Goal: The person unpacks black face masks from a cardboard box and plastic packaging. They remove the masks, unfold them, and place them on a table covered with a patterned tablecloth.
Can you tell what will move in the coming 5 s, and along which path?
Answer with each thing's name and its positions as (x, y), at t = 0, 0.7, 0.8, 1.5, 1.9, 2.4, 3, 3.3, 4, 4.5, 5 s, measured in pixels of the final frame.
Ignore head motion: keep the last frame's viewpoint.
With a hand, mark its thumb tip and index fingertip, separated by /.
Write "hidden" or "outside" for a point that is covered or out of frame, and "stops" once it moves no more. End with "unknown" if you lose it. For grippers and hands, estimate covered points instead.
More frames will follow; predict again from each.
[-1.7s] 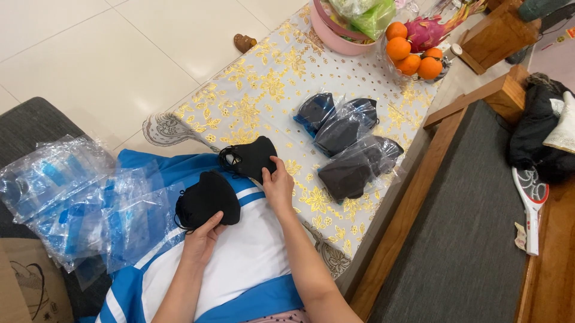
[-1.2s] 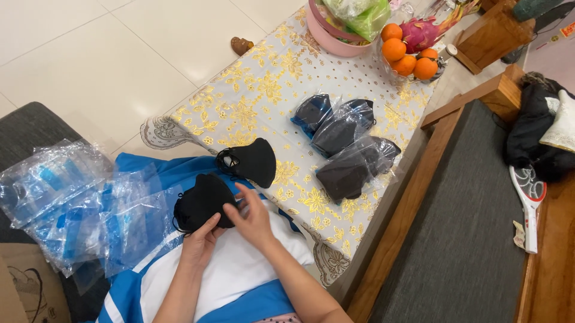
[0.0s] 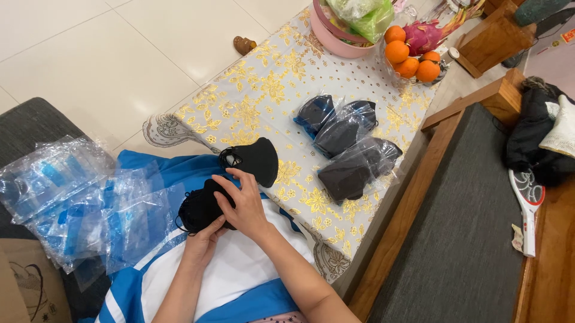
right hand: (218, 191)/(215, 176) (222, 205)/(221, 200) (224, 212)/(222, 205) (267, 169)/(273, 163) (266, 172)/(277, 159) (226, 204)/(233, 182) (223, 196)/(221, 174) (219, 193)/(213, 178) (230, 213)/(226, 207) (257, 177)/(260, 175) (265, 173)/(273, 169)

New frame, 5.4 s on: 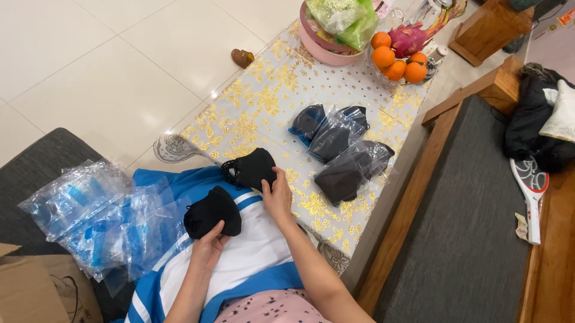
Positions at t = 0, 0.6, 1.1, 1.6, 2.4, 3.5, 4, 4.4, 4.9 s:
stack of black face masks: (213, 214) (211, 214) (210, 222) (208, 218) (214, 217) (214, 217) (215, 221) (213, 231) (217, 234)
left hand: (222, 223)/(216, 208) (222, 224)/(218, 211) (229, 229)/(222, 213) (223, 226)/(218, 214) (224, 223)/(216, 213) (222, 227)/(219, 214) (226, 231)/(222, 218) (228, 238)/(221, 225) (231, 239)/(224, 227)
right hand: (264, 180)/(273, 170) (230, 222)/(232, 198) (223, 206)/(215, 198) (226, 218)/(224, 212) (267, 177)/(267, 176) (221, 222)/(229, 194) (229, 221)/(232, 192) (227, 213)/(221, 204) (230, 207)/(229, 207)

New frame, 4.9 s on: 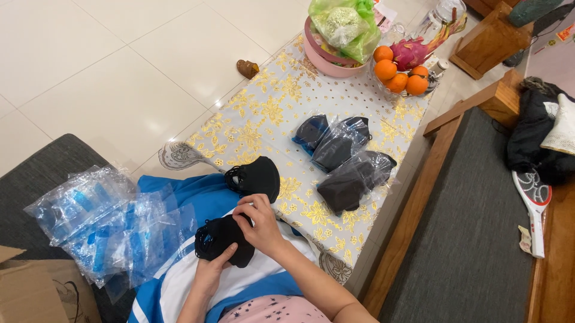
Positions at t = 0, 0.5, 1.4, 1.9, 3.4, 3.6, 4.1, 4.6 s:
stack of black face masks: (222, 240) (210, 230) (205, 233) (212, 231) (224, 238) (220, 236) (213, 224) (207, 227)
left hand: (235, 246)/(228, 234) (223, 237)/(216, 227) (216, 241)/(206, 226) (221, 239)/(213, 224) (237, 247)/(229, 233) (233, 245)/(225, 231) (232, 233)/(225, 227) (222, 233)/(212, 226)
right hand: (236, 213)/(235, 214) (229, 234)/(230, 227) (269, 181)/(274, 177) (270, 181)/(283, 168) (239, 213)/(237, 213) (236, 219)/(236, 211) (236, 228)/(234, 221) (270, 184)/(272, 183)

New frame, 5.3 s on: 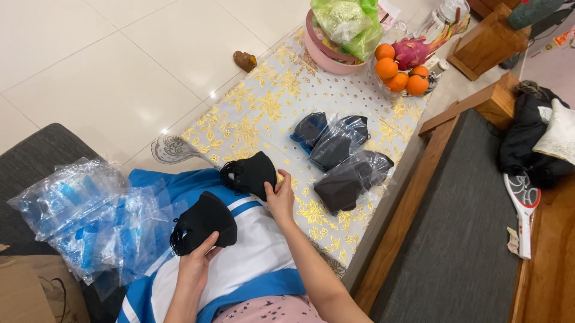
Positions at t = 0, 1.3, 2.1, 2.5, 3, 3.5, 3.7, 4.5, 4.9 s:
stack of black face masks: (205, 224) (219, 235) (202, 226) (206, 226) (200, 229) (206, 226) (206, 226) (212, 230) (219, 236)
black face mask: hidden hidden hidden (226, 198) (253, 175) stops
left hand: (216, 235)/(209, 222) (231, 245)/(223, 229) (217, 234)/(211, 224) (219, 235)/(209, 222) (216, 236)/(204, 226) (218, 237)/(209, 224) (218, 238)/(209, 224) (224, 242)/(217, 227) (232, 245)/(223, 228)
right hand: (267, 182)/(277, 171) (234, 216)/(229, 205) (227, 233)/(222, 228) (243, 205)/(248, 198) (266, 185)/(270, 180) (269, 183)/(275, 180) (266, 183)/(275, 179) (232, 225)/(233, 197) (234, 218)/(228, 210)

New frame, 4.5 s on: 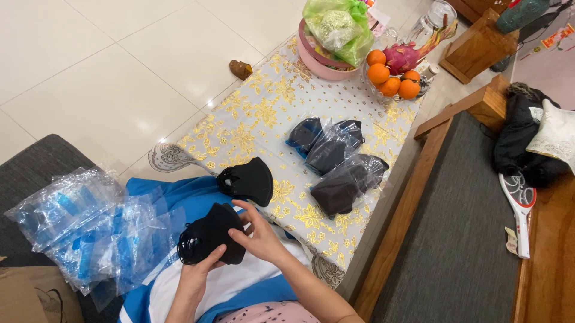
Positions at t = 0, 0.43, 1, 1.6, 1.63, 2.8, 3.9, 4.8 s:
stack of black face masks: (211, 235) (218, 241) (202, 231) (202, 231) (202, 230) (206, 231) (221, 242) (204, 232)
black face mask: hidden hidden hidden (239, 190) (242, 186) (251, 178) stops
left hand: (223, 247)/(216, 233) (231, 250)/(222, 234) (216, 241)/(209, 230) (214, 242)/(212, 237) (213, 242)/(211, 238) (217, 243)/(212, 234) (232, 252)/(225, 241) (221, 243)/(212, 232)
right hand: (230, 230)/(231, 202) (232, 222)/(226, 214) (229, 233)/(227, 224) (249, 201)/(253, 200) (252, 198)/(256, 197) (259, 194)/(266, 182) (233, 217)/(227, 210) (229, 233)/(225, 227)

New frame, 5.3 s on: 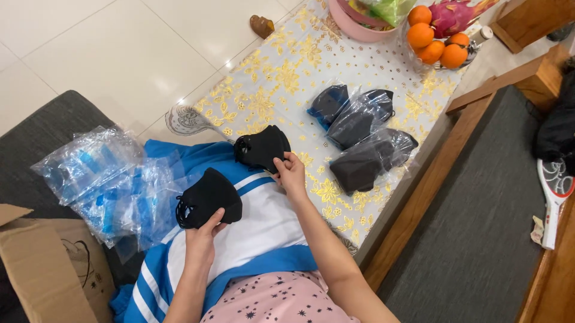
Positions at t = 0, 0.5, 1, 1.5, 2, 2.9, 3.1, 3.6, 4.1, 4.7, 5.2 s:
stack of black face masks: (209, 199) (218, 199) (228, 199) (236, 207) (233, 208) (216, 200) (217, 200) (220, 199) (232, 202) (238, 209) (228, 202)
left hand: (222, 210)/(208, 197) (229, 210)/(215, 195) (238, 212)/(229, 195) (246, 217)/(238, 198) (244, 216)/(236, 201) (226, 210)/(216, 196) (228, 210)/(217, 196) (230, 210)/(218, 195) (241, 213)/(233, 197) (247, 220)/(241, 204) (240, 212)/(233, 199)
right hand: (276, 158)/(281, 154) (279, 158)/(287, 150) (250, 186)/(252, 168) (249, 189)/(244, 174) (247, 192)/(249, 186) (280, 154)/(282, 151) (280, 154)/(283, 150) (280, 157)/(290, 150) (244, 200)/(248, 173) (255, 189)/(248, 178) (249, 198)/(250, 189)

